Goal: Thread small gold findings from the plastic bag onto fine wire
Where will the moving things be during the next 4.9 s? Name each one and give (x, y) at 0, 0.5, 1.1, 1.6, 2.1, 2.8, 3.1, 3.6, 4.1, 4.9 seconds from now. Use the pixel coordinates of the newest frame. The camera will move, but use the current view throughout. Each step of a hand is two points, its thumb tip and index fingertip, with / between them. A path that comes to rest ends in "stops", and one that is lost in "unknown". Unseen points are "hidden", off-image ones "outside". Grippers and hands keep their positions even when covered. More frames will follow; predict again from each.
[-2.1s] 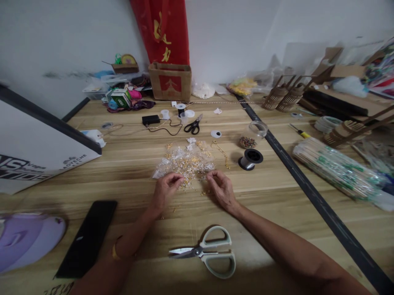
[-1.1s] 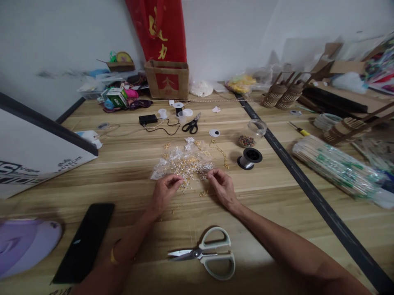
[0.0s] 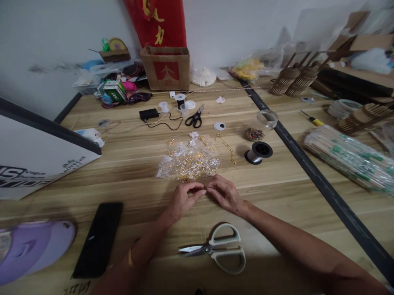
fine wire strung with gold findings: (206, 190) (204, 191) (205, 191) (211, 185) stops
left hand: (205, 192)/(206, 191) (202, 191)/(204, 194) (203, 190)/(203, 194) (195, 185)/(195, 188) (188, 184)/(190, 185) (186, 187)/(187, 188) (189, 188)/(189, 190) (189, 186)/(190, 189) (189, 184)/(192, 186) (189, 182)/(195, 182)
right hand: (209, 190)/(207, 191) (207, 193)/(204, 192) (209, 193)/(207, 195) (214, 179)/(213, 177) (215, 177)/(214, 178) (217, 172)/(218, 176) (216, 173)/(217, 177) (218, 171)/(219, 176) (217, 171)/(218, 176) (215, 173)/(215, 178)

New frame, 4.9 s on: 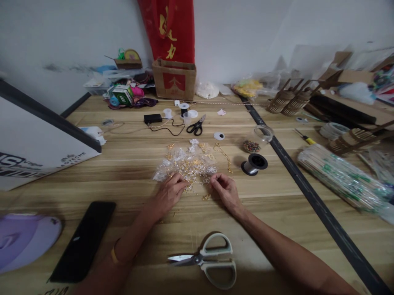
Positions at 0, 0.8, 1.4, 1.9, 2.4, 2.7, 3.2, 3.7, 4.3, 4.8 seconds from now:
fine wire strung with gold findings: (209, 188) (208, 189) (208, 189) (208, 189) (208, 189) (208, 189) (208, 188) (207, 189) (201, 191) (194, 191)
right hand: (212, 179)/(212, 184) (211, 180)/(212, 183) (211, 180)/(212, 184) (211, 180)/(212, 184) (210, 180)/(211, 184) (210, 180)/(211, 184) (210, 180)/(211, 185) (209, 182)/(210, 185) (203, 188)/(203, 192) (197, 192)/(195, 193)

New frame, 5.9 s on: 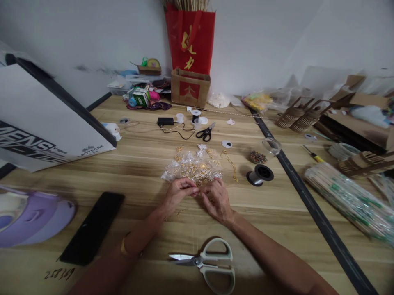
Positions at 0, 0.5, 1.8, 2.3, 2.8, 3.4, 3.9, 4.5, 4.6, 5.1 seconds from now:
fine wire strung with gold findings: (199, 192) (200, 193) (199, 193) (199, 193) (210, 189) (212, 188) (214, 186) (200, 196) stops
left hand: (200, 190)/(196, 189) (201, 192)/(196, 190) (201, 193)/(198, 191) (200, 192)/(198, 193) (196, 193)/(196, 195) (197, 199)/(194, 199) (199, 198)/(194, 198) (198, 195)/(197, 195) stops
right hand: (203, 194)/(202, 194) (203, 194)/(202, 195) (202, 195)/(201, 196) (202, 195)/(200, 196) (216, 184)/(210, 191) (220, 180)/(213, 188) (223, 177)/(215, 185) (201, 201)/(203, 197) (201, 200)/(203, 197) (202, 197)/(201, 198)

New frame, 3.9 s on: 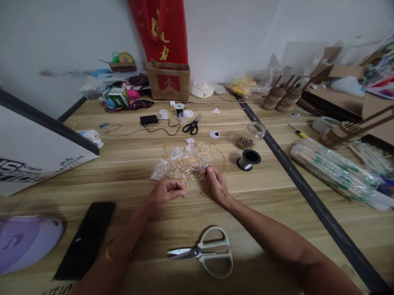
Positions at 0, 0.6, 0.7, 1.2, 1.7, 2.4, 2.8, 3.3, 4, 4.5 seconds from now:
fine wire strung with gold findings: (203, 179) (190, 191) (189, 190) (188, 189) (189, 188) (196, 180) stops
left hand: (188, 194)/(184, 194) (188, 190)/(186, 190) (187, 190)/(186, 190) (188, 189)/(186, 190) (186, 186)/(187, 188) (185, 185)/(189, 185) (185, 184)/(187, 186) (185, 183)/(188, 183) (185, 181)/(187, 184) (181, 178)/(185, 179)
right hand: (210, 169)/(203, 178) (191, 196)/(192, 191) (191, 194)/(192, 192) (191, 192)/(190, 192) (193, 188)/(191, 190) (199, 177)/(199, 180) stops

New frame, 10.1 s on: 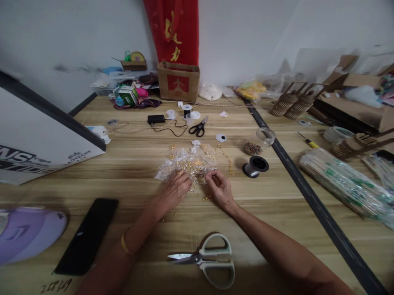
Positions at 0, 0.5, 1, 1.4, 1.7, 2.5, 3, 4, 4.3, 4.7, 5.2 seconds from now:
fine wire strung with gold findings: (205, 184) (204, 184) (204, 184) (204, 183) (201, 183) (197, 188) (196, 189) (198, 188) (199, 187) stops
small gold finding: hidden hidden hidden (188, 180) (193, 184) (196, 188) (196, 190) hidden hidden hidden hidden
left hand: (192, 184)/(190, 190) (189, 181)/(188, 186) (189, 181)/(189, 184) (187, 180)/(188, 182) (192, 185)/(193, 186) (195, 189)/(195, 190) (195, 191)/(196, 192) (196, 190)/(194, 190) (195, 187)/(193, 187) (186, 175)/(184, 177) (156, 167)/(158, 168)
right hand: (206, 177)/(207, 180) (206, 177)/(206, 180) (206, 178)/(206, 180) (206, 178)/(206, 180) (204, 181)/(203, 183) (201, 187)/(199, 190) (199, 189)/(197, 192) (203, 184)/(202, 185) stops

